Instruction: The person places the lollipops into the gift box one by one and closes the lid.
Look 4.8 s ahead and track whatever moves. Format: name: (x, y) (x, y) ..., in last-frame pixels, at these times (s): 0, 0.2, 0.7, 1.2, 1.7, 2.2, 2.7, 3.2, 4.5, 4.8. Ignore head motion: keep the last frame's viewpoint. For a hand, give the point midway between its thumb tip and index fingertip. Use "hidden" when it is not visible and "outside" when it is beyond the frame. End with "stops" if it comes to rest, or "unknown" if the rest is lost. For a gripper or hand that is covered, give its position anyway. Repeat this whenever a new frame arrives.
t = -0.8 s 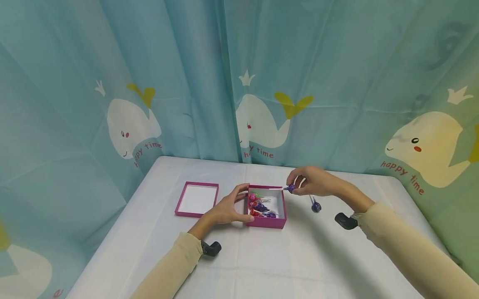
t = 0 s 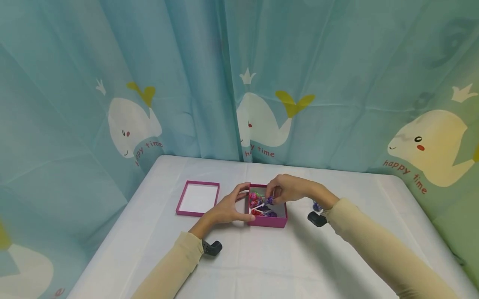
right hand: (270, 203) (267, 205) (267, 208) (269, 209) (268, 210) (268, 207) (265, 207) (258, 208) (308, 186) (316, 190)

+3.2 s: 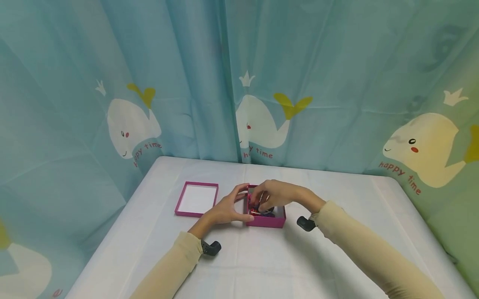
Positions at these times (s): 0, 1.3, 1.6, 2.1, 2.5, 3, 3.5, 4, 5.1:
purple lollipop: (315, 206) (315, 206) (315, 206) (314, 205) (314, 205) (313, 204) (315, 197) (301, 190) (272, 201)
right hand: (257, 208) (306, 186) (314, 191) (313, 199) (314, 206) (314, 207) (315, 200) (301, 193) (271, 204)

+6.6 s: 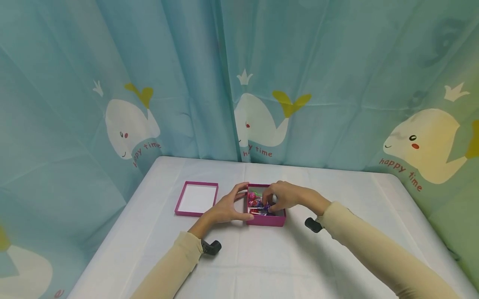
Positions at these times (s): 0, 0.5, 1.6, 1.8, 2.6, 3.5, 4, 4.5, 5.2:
right hand: (267, 210) (266, 210) (266, 209) (266, 209) (265, 206) (265, 200) (253, 193) (234, 181) (215, 191)

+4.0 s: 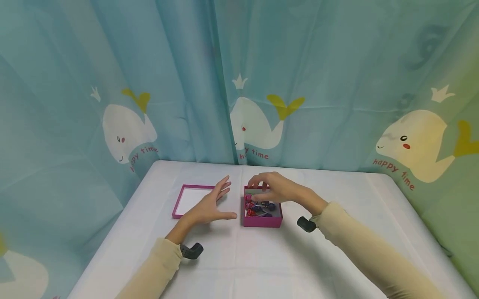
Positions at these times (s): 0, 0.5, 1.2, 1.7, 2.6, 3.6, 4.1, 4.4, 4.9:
pink gift box lid: (194, 201) (194, 201) (194, 201) (194, 202) (199, 188) (202, 179) (205, 176) (205, 173) (207, 171)
left hand: (233, 195) (199, 191) (179, 196) (181, 200) (184, 181) (186, 176) (190, 179) (188, 178) (190, 174)
right hand: (250, 194) (231, 183) (212, 193) (208, 199) (213, 184) (217, 176) (221, 174) stops

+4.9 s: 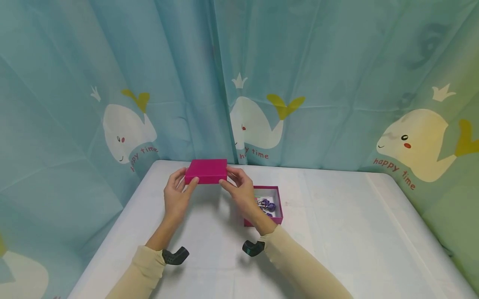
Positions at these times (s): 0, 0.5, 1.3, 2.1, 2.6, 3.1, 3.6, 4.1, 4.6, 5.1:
pink gift box lid: (207, 171) (211, 171) (226, 172) (258, 186) (263, 196) (264, 199) stops
left hand: (190, 173) (197, 177) (213, 178) (245, 191) (250, 200) (251, 204) stops
right hand: (222, 174) (226, 173) (241, 176) (273, 194) (277, 204) (277, 207) stops

